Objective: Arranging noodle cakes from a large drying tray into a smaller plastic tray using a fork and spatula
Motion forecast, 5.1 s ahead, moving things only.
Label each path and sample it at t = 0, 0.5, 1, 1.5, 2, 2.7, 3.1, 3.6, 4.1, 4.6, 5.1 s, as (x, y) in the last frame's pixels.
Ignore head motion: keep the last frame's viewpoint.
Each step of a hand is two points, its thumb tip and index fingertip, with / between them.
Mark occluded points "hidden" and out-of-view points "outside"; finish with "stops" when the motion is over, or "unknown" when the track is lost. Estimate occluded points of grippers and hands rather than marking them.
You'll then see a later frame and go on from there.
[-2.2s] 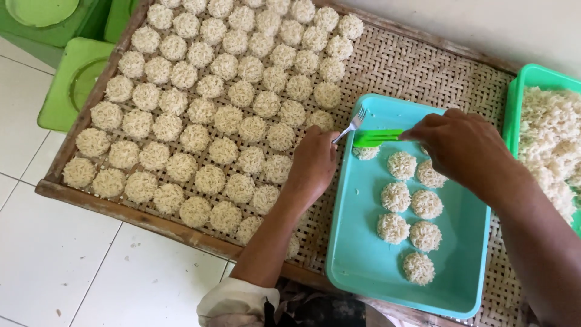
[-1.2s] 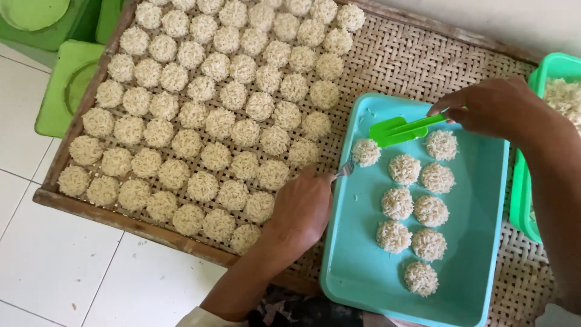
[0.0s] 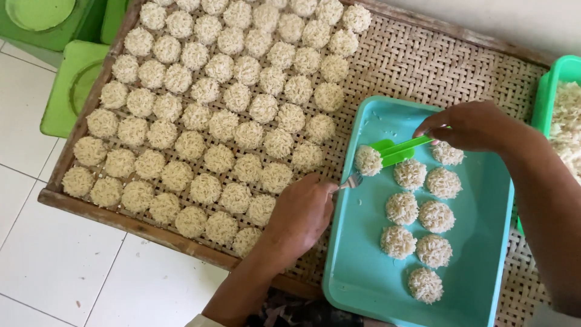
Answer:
metal fork: (347, 184) (364, 117) (393, 36) (382, 36) (378, 30) (375, 30) (364, 17) (371, 14) (377, 18) (380, 21) (374, 7)
green plastic spatula: (402, 147) (433, 98) (419, 44) (426, 42) (443, 18) (430, 15) (435, 19) (420, 32) (421, 22) (417, 24) (429, 15)
round white noodle cake: (368, 161) (395, 91) (385, 31) (384, 23) stops
left hand: (328, 200)/(334, 190) (335, 132)/(342, 127) (372, 44)/(379, 42) (366, 45)/(367, 45) (354, 42)/(365, 41) (353, 41)/(362, 36) (350, 28)/(360, 16) (350, 22)/(356, 16) (363, 26)/(373, 21) (372, 32)/(374, 24) (363, 19)/(367, 11)
right hand: (431, 132)/(421, 133) (467, 95)/(453, 91) (447, 48)/(438, 42) (461, 45)/(455, 39) (485, 27)/(475, 23) (470, 31)/(464, 17) (469, 41)/(460, 19) (449, 48)/(440, 33) (449, 40)/(437, 26) (446, 40)/(438, 28) (460, 28)/(457, 21)

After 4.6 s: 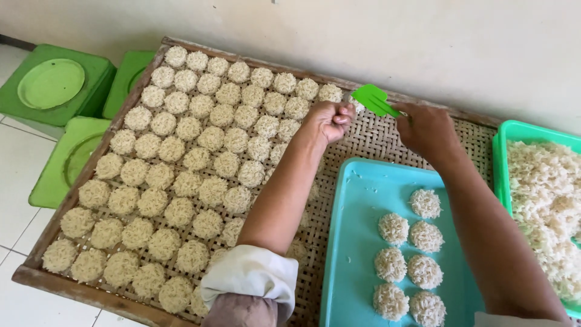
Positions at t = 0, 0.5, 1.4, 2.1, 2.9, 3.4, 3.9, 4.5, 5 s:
metal fork: (350, 101) (342, 92) (335, 86) (315, 85) (322, 91) (315, 94) (316, 95) (315, 99) (315, 101)
green plastic spatula: (379, 104) (387, 97) (384, 96) (357, 89) (364, 102) (382, 99) (382, 98) (390, 94) (394, 107)
left hand: (344, 109)/(345, 103) (334, 101)/(337, 95) (330, 94)/(336, 90) (311, 94)/(322, 88) (319, 101)/(329, 92) (311, 100)/(321, 95) (313, 106)/(322, 97) (310, 112)/(320, 101) (310, 112)/(320, 102)
right hand: (404, 116)/(397, 106) (414, 107)/(411, 101) (414, 111)/(405, 99) (387, 75)/(376, 74) (404, 107)/(384, 95) (428, 93)/(407, 87) (417, 101)/(404, 95) (422, 103)/(411, 95) (427, 110)/(417, 105)

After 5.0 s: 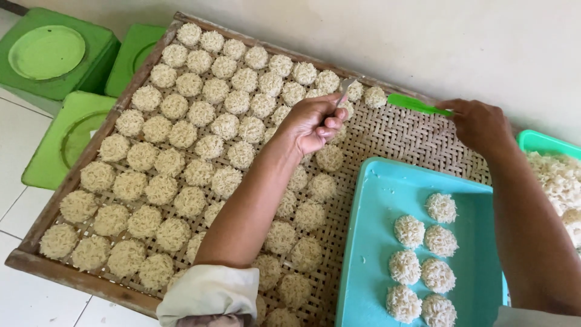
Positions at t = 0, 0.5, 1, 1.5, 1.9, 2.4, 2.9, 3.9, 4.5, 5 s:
metal fork: (343, 94) (347, 100) (377, 199) (353, 282) (350, 271) (346, 259) (344, 255) (342, 259) (348, 262) (351, 268)
green plastic spatula: (418, 105) (411, 102) (486, 204) (461, 306) (444, 297) (411, 298) (400, 244) outside (409, 306) outside
round white noodle cake: (403, 303) (403, 303) (403, 303) (403, 303) (402, 288) (374, 310) (375, 321) stops
left hand: (338, 105)/(347, 95) (341, 112)/(348, 108) (353, 217)/(365, 198) (329, 290)/(341, 277) (323, 286)/(340, 268) (318, 284)/(335, 257) (318, 277)/(333, 253) (317, 284)/(331, 259) (322, 283)/(338, 260) (325, 293)/(342, 265)
right hand: (454, 113)/(443, 106) (446, 112)/(433, 104) (552, 223)/(529, 202) outside/(497, 312) outside/(471, 299) (464, 325)/(442, 295) (443, 249)/(425, 240) outside outside/(443, 308) outside

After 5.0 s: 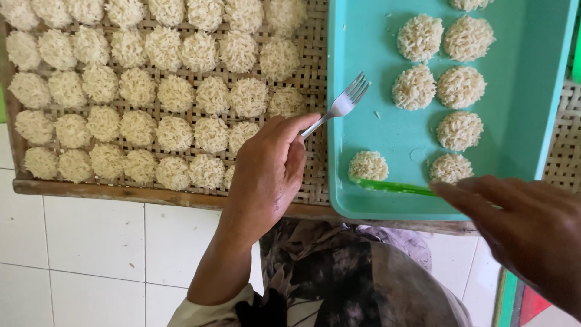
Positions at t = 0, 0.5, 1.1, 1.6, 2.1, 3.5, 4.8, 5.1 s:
metal fork: (330, 114) (328, 120) (332, 123) (331, 125) (333, 127) (366, 198) (363, 180) (356, 177)
green plastic spatula: (404, 188) (410, 165) (421, 183) (436, 140) (415, 165) (419, 171) (428, 182) (430, 180)
round white noodle cake: (368, 169) (365, 186) (378, 170) stops
left hand: (304, 153)/(316, 115) (300, 155)/(314, 120) (302, 160)/(319, 124) (300, 162)/(318, 126) (304, 167)/(320, 128) (327, 201)/(341, 191) (337, 192)/(347, 177) (331, 188)/(341, 174)
right hand: (479, 218)/(444, 183) (486, 169)/(438, 159) (497, 201)/(455, 172) (484, 169)/(482, 134) (450, 182)/(444, 159) (468, 200)/(450, 189) (482, 209)/(464, 185) (483, 205)/(466, 186)

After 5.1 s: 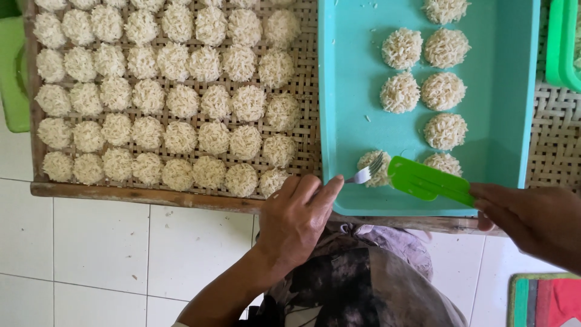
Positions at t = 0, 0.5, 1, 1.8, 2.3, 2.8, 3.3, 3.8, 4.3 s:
metal fork: (354, 179) (363, 194) (360, 191) (345, 183) (343, 184) (351, 187) (351, 182) (335, 175) (333, 173)
green plastic spatula: (434, 183) (430, 179) (429, 177) (431, 174) (427, 170) (421, 161) (424, 157) (428, 165) (421, 172)
left hand: (330, 189)/(340, 176) (336, 200)/(345, 189) (330, 200)/(344, 187) (322, 200)/(324, 186) (320, 194)/(325, 184) (322, 193)/(334, 182) (322, 192)/(327, 181) (317, 189)/(320, 179) (316, 188)/(321, 177)
right hand: (488, 209)/(472, 190) (483, 206)/(467, 191) (480, 204)/(467, 199) (483, 204)/(463, 175) (477, 198)/(461, 168) (473, 175)/(449, 156) (483, 173)/(455, 153) (479, 184)/(456, 159) (477, 200)/(455, 173)

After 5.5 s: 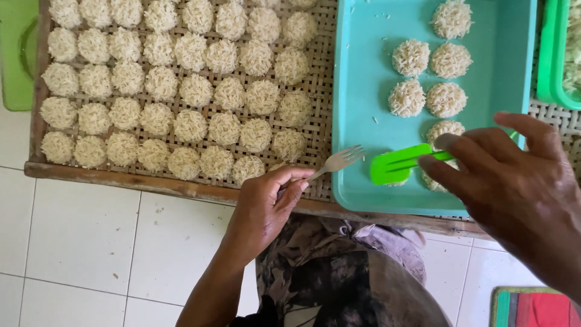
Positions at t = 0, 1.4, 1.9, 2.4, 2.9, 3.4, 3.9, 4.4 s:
metal fork: (325, 169) (320, 177) (272, 72) outside outside outside outside outside
green plastic spatula: (414, 161) (409, 160) (441, 57) outside outside outside outside outside
round white noodle cake: (392, 173) (379, 178) (399, 60) outside outside outside stops
left hand: (305, 190)/(312, 172) (299, 193)/(306, 181) (255, 99)/(256, 79) outside outside outside outside outside
right hand: (474, 169)/(433, 166) (431, 149)/(422, 147) (476, 40)/(444, 44) outside outside outside outside outside

